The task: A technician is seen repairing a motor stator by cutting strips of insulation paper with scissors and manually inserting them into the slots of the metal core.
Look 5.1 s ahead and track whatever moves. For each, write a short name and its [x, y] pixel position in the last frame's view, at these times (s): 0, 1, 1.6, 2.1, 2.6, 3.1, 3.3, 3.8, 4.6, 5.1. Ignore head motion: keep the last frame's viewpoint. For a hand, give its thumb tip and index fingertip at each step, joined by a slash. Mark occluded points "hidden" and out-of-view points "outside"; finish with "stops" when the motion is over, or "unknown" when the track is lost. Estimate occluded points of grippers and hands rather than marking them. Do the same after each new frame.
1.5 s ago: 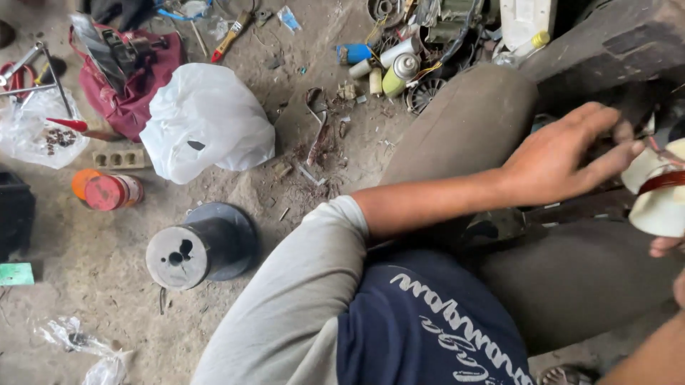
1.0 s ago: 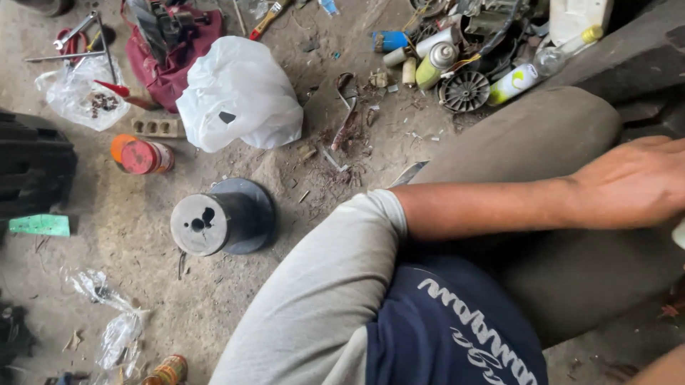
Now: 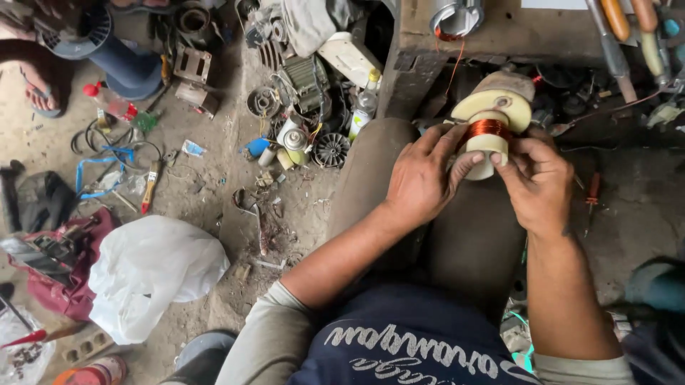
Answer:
copper wire coil: [488, 130] [486, 155] [481, 169] [430, 157] [437, 190] [416, 179] [402, 179] [420, 180] [432, 112] [430, 122]
cream plastic coil winding former: [490, 120] [513, 115] [520, 103] [572, 243] hidden hidden hidden hidden hidden hidden
left hand: [478, 159]/[463, 123] [492, 145]/[472, 154] [481, 159]/[470, 158] [432, 145]/[430, 133] [433, 174]/[437, 158] [439, 167]/[430, 149] [429, 78]/[436, 2] [420, 145]/[428, 127] [432, 88]/[431, 104] [441, 83]/[433, 104]
right hand: [497, 160]/[504, 150] [490, 156]/[498, 162] [557, 107]/[557, 115] [595, 248]/[606, 246] [579, 194]/[577, 174] [427, 168]/[417, 186] [425, 170]/[405, 175] [451, 166]/[427, 172] [451, 111]/[439, 117] [441, 104]/[444, 67]

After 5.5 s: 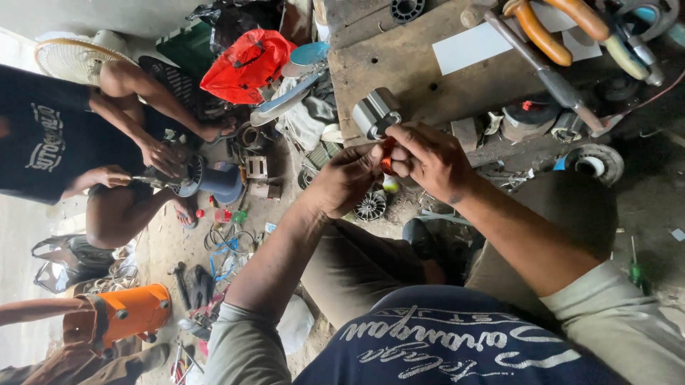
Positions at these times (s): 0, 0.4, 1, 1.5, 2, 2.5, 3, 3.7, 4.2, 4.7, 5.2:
copper wire coil: [389, 156] [379, 133] [384, 142] [395, 147] [397, 157] [376, 143] [384, 135] [394, 145] [399, 148] stops
left hand: [385, 142]/[393, 159] [374, 136]/[388, 147] [385, 146]/[396, 157] [384, 146]/[397, 162] [374, 145]/[387, 162] [364, 127]/[375, 145] [380, 132]/[391, 151] [389, 122]/[400, 142] [384, 128]/[397, 143] [387, 127]/[400, 140] [400, 137]/[410, 151]
right hand: [396, 146]/[381, 126] [383, 174]/[378, 115] [380, 159]/[379, 117] [378, 167]/[387, 123] [394, 191]/[402, 118] [398, 181]/[407, 117] [373, 160]/[381, 111] [386, 161]/[396, 124] [383, 161]/[386, 116] [388, 160]/[386, 119] [394, 162]/[391, 127]

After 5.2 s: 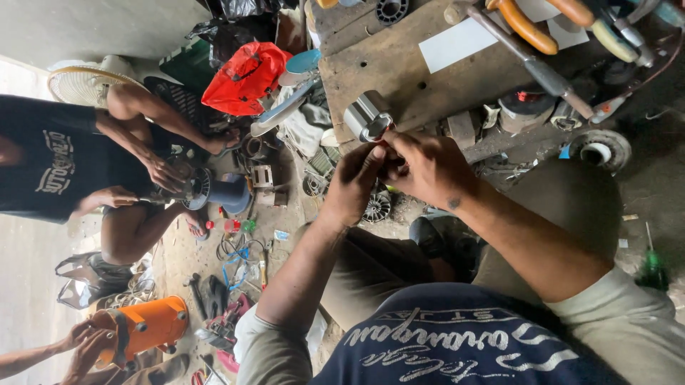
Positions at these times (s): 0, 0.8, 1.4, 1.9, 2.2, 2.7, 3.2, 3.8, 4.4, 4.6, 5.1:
copper wire coil: [390, 155] [387, 155] [388, 154] [387, 160] [390, 156] [386, 161] [383, 157] [377, 160] [374, 158] [374, 150] [391, 138]
left hand: [387, 146]/[399, 158] [375, 143]/[392, 157] [377, 142]/[394, 151] [370, 139]/[386, 149] [373, 146]/[389, 155] [380, 153]/[395, 161] [357, 147]/[375, 158] [348, 154]/[367, 165] [349, 155]/[368, 161] [341, 151]/[353, 151] [353, 100]/[372, 89]
right hand: [388, 169]/[382, 134] [386, 173]/[375, 123] [382, 166]/[373, 135] [388, 176]/[390, 141] [396, 168]/[386, 128] [391, 173]/[374, 141] [380, 174]/[374, 130] [373, 178]/[383, 164] [369, 174]/[373, 171] [378, 166]/[384, 164] [395, 161]/[393, 147]

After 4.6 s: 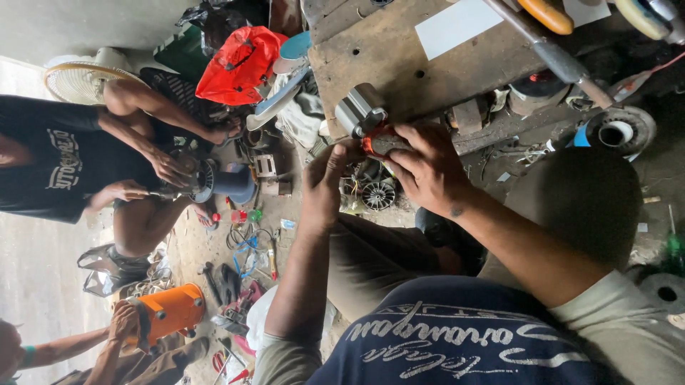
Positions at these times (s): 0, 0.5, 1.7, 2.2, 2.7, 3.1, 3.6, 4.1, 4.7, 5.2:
copper wire coil: [379, 142] [397, 129] [399, 133] [383, 146] [377, 155] [377, 154] [374, 156] [375, 157] [373, 160] [379, 158]
silver metal stator core: [361, 110] [383, 113] [382, 125] [392, 117] [399, 113] [402, 107] [396, 110] [386, 120] [384, 132] [378, 134]
left hand: [344, 144]/[357, 143] [355, 88]/[375, 75] [376, 111]/[395, 81] [361, 99]/[374, 86] [358, 106]/[365, 90] [361, 105]/[369, 90] [357, 107]/[367, 96] [363, 109]/[372, 101] stops
right hand: [383, 159]/[389, 157] [401, 153]/[398, 139] [385, 156]/[394, 147] [375, 159]/[379, 148] [370, 167]/[373, 156] [372, 163]/[372, 153] [382, 148]/[380, 147] [378, 140]/[396, 155] [373, 150]/[382, 151] [379, 142]/[383, 146]

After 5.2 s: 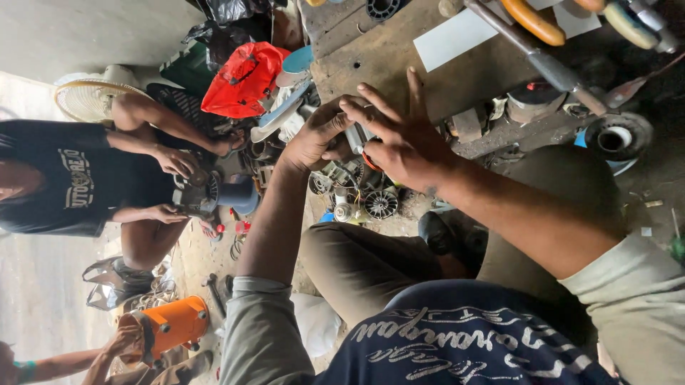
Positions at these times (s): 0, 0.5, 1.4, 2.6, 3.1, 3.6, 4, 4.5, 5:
copper wire coil: [369, 160] [368, 148] [369, 150] [359, 135] [350, 142] [354, 142] [355, 144] [359, 137] [354, 139]
silver metal stator core: [359, 133] [365, 120] [358, 127] [343, 121] [334, 129] [338, 128] [340, 130] [340, 125] [339, 123]
flat wooden stick: hidden hidden hidden outside outside [478, 41] [382, 245] [404, 161] [381, 138]
left hand: [351, 112]/[360, 113] [346, 97]/[360, 96] [342, 108]/[349, 103] [320, 107]/[330, 102] [311, 115]/[322, 111] [315, 116]/[326, 109] [319, 116]/[328, 111] [318, 114]/[327, 107] [318, 114]/[327, 105]
right hand: [369, 146]/[373, 149] [371, 140]/[372, 143] [374, 155]/[370, 151] outside unknown

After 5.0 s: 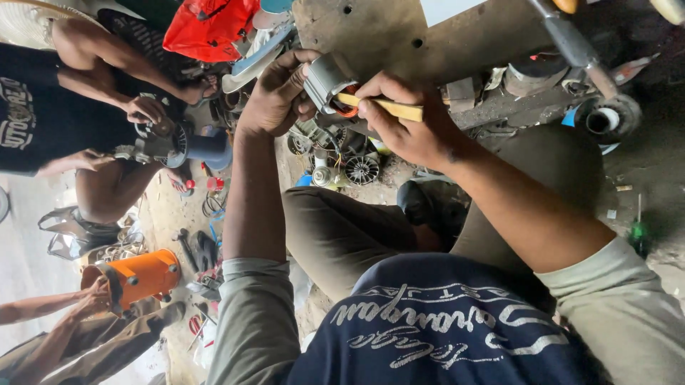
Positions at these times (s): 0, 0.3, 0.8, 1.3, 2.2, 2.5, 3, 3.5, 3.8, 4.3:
copper wire coil: [346, 104] [347, 106] [351, 118] [350, 112] [356, 112] [358, 111] [354, 112] [346, 100] [348, 90] [344, 86]
silver metal stator core: [331, 83] [330, 91] [333, 98] [330, 94] [335, 97] [336, 97] [333, 97] [328, 86] [326, 82] [323, 75]
flat wooden stick: [380, 107] [381, 140] [383, 140] [381, 149] [387, 151] [385, 136] [385, 151] [357, 144] [358, 146] [338, 103]
left hand: [307, 70]/[317, 59] [308, 80]/[322, 66] [315, 88]/[329, 73] [312, 88]/[325, 72] [316, 92]/[329, 73] [314, 92]/[327, 73] [313, 89]/[328, 73] [299, 82]/[315, 61] [301, 92]/[315, 50] [297, 86]/[318, 44]
right hand: [363, 105]/[363, 105] [379, 147]/[360, 139] [390, 148]/[365, 143] [369, 144]/[356, 138] [384, 152]/[368, 145] [382, 141]/[365, 138] [387, 155]/[361, 153] [348, 139]/[350, 142] [346, 131]/[349, 134] [347, 128]/[336, 113]

